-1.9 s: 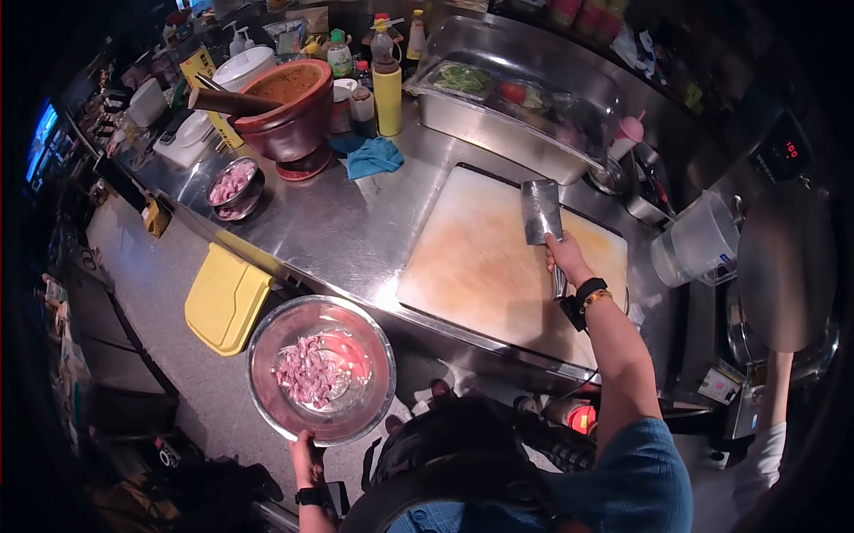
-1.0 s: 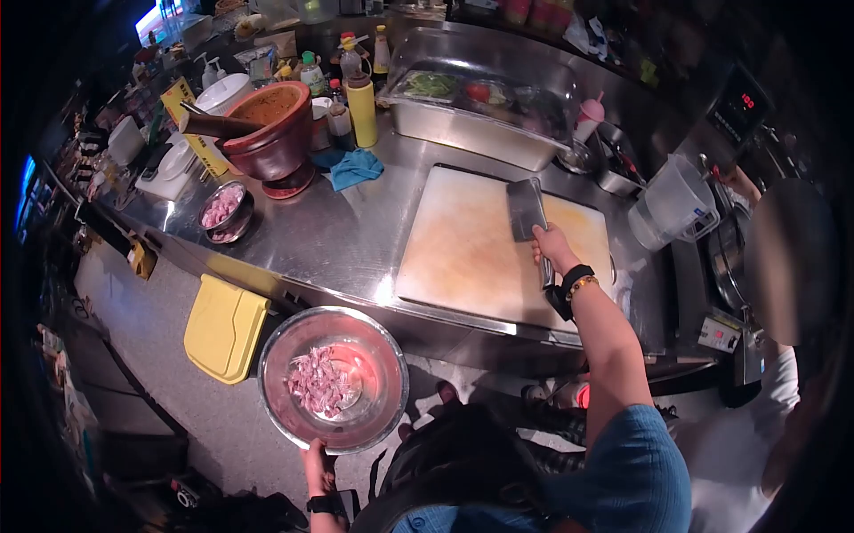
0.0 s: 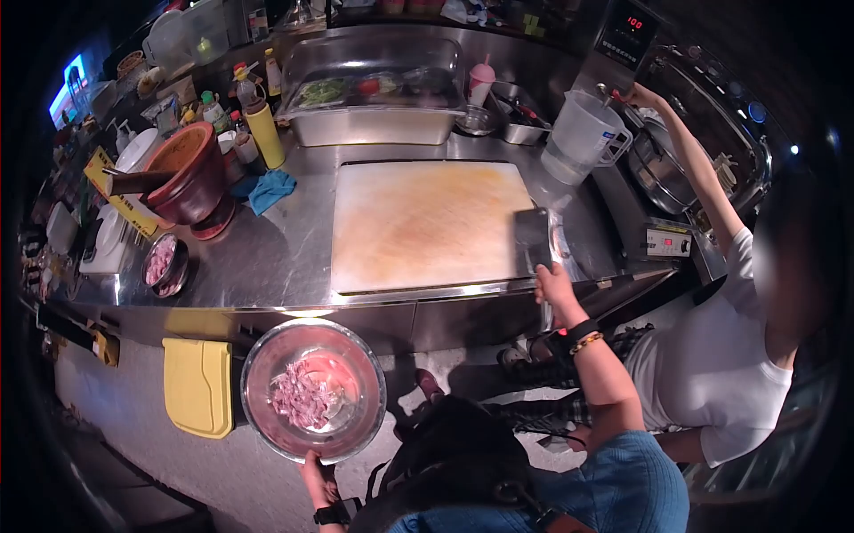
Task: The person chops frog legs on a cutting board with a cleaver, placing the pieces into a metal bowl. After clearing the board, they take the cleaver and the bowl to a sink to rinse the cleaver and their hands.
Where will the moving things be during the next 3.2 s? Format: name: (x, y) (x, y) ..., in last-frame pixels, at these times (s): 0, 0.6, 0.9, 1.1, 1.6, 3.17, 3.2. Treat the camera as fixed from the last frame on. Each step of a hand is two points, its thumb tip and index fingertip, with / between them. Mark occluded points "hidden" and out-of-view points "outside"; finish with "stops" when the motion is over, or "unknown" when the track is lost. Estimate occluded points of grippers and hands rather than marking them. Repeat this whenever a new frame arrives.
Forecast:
metal cleaver: (535, 249) (390, 293) (439, 261) (355, 298) (367, 300) (473, 237) (473, 236)
large steel mixing bowl with chopped frog legs: (314, 390) (304, 391) (306, 393) (303, 394) (296, 393) (281, 223) (279, 222)
left hand: (316, 453)/(308, 442) (312, 453)/(303, 441) (312, 454)/(301, 441) (313, 453)/(301, 441) (307, 455)/(299, 444) (252, 291)/(259, 291) (250, 289)/(258, 290)
right hand: (534, 266)/(537, 271) (407, 309)/(410, 313) (442, 276)/(446, 283) (367, 318)/(371, 323) (382, 318)/(386, 322) (473, 264)/(474, 265) (472, 264)/(472, 266)

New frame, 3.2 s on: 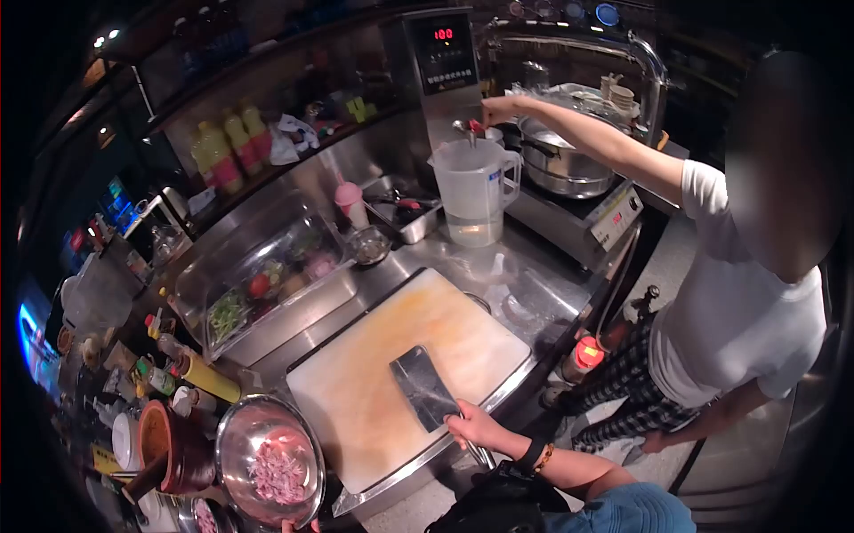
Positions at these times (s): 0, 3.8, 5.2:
metal cleaver: (428, 393) (381, 432) (380, 429)
left hand: (288, 523)/(295, 519) (262, 486)/(258, 476) (262, 489)/(256, 475)
right hand: (444, 420)/(446, 418) (394, 475)/(399, 461) (391, 474)/(397, 456)

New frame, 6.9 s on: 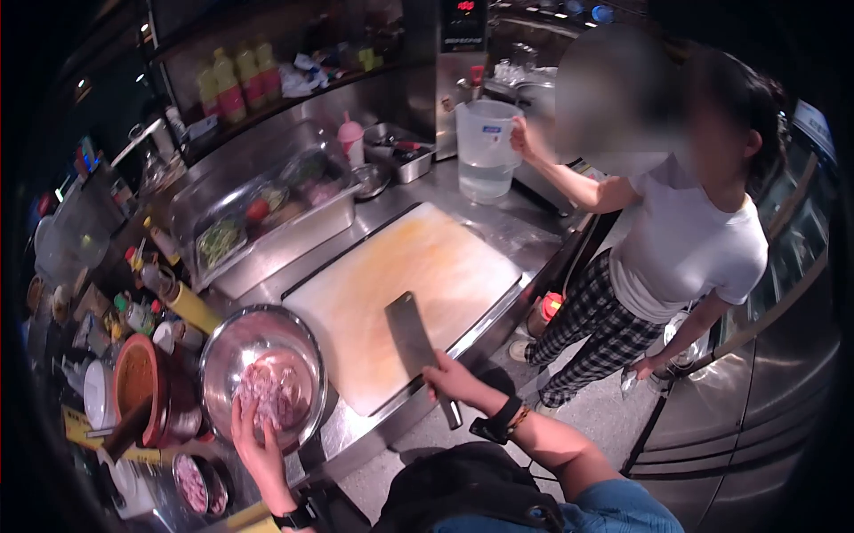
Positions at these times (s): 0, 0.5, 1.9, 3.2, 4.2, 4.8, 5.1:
metal cleaver: (415, 344) (479, 350) outside outside hidden hidden hidden
left hand: (264, 425)/(252, 404) (268, 420)/(250, 399) (531, 429)/(536, 425) outside unknown
right hand: (423, 370)/(424, 364) (498, 374)/(497, 369) outside outside outside unknown

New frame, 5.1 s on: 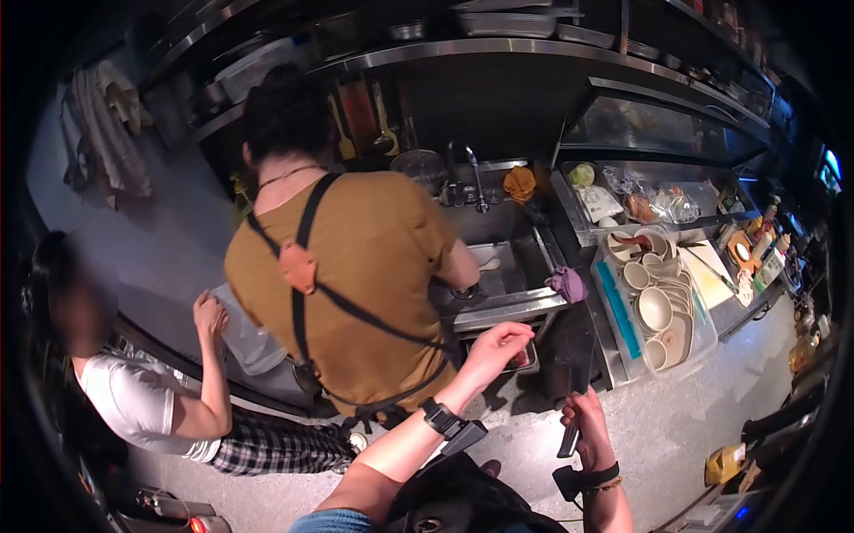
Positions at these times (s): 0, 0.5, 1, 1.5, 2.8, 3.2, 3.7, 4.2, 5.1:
metal cleaver: (574, 373) (561, 267) (528, 231) (531, 224) (534, 229) (529, 227) (530, 227) (492, 221) (474, 219)
left hand: (526, 338)/(531, 335) (502, 223)/(494, 219) (457, 193)/(442, 190) (453, 193)/(449, 184) (482, 228)/(483, 226) (475, 224)/(474, 225) (470, 234)/(472, 230) (443, 226)/(444, 226) (459, 232)/(458, 234)
right hand: (573, 395)/(574, 388) (568, 285)/(567, 282) (537, 239)/(539, 241) (536, 237)/(537, 235) (538, 238)/(538, 239) (535, 238)/(536, 240) (536, 240)/(536, 239) (499, 230)/(498, 230) (489, 239)/(482, 227)

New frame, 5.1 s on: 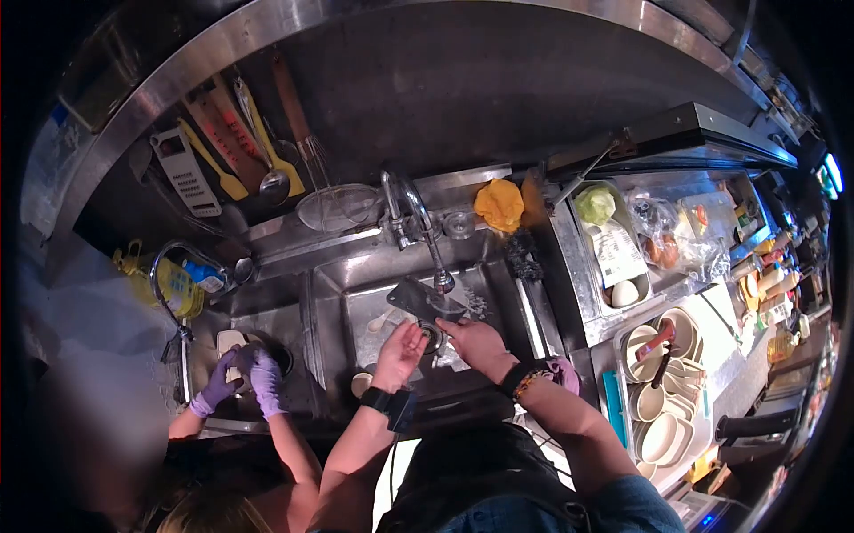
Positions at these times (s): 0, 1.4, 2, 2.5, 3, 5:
metal cleaver: (430, 305) (480, 316) (420, 311) (442, 295) (447, 306) hidden
left hand: (406, 322)/(406, 323) (454, 353)/(454, 296) (446, 351)/(439, 296) (403, 322)/(400, 316) (470, 339)/(471, 311) unknown
right hand: (453, 341)/(443, 320) (484, 346)/(486, 332) (465, 339)/(461, 329) (464, 306)/(459, 317) (483, 320)/(472, 337) unknown

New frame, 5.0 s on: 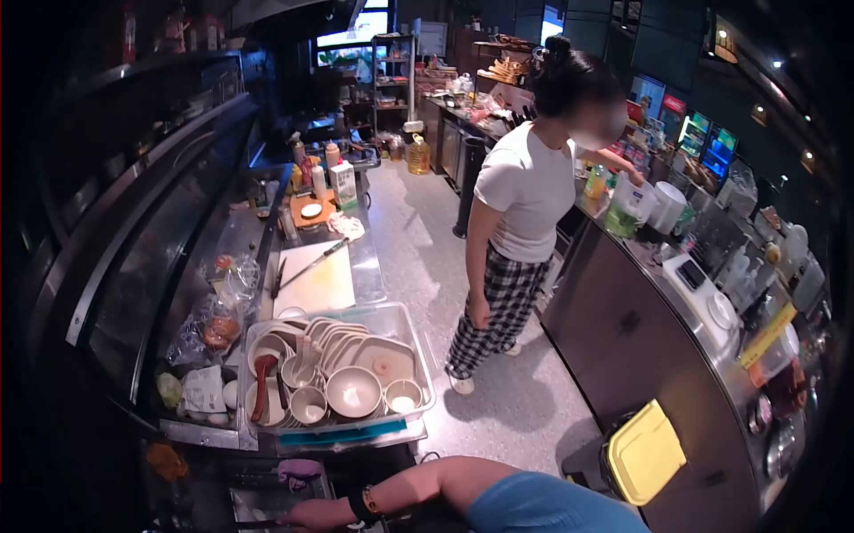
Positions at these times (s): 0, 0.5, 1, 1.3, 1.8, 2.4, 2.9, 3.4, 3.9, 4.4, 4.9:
metal cleaver: hidden hidden (634, 433) (687, 449) (719, 480) outside hidden hidden hidden hidden hidden

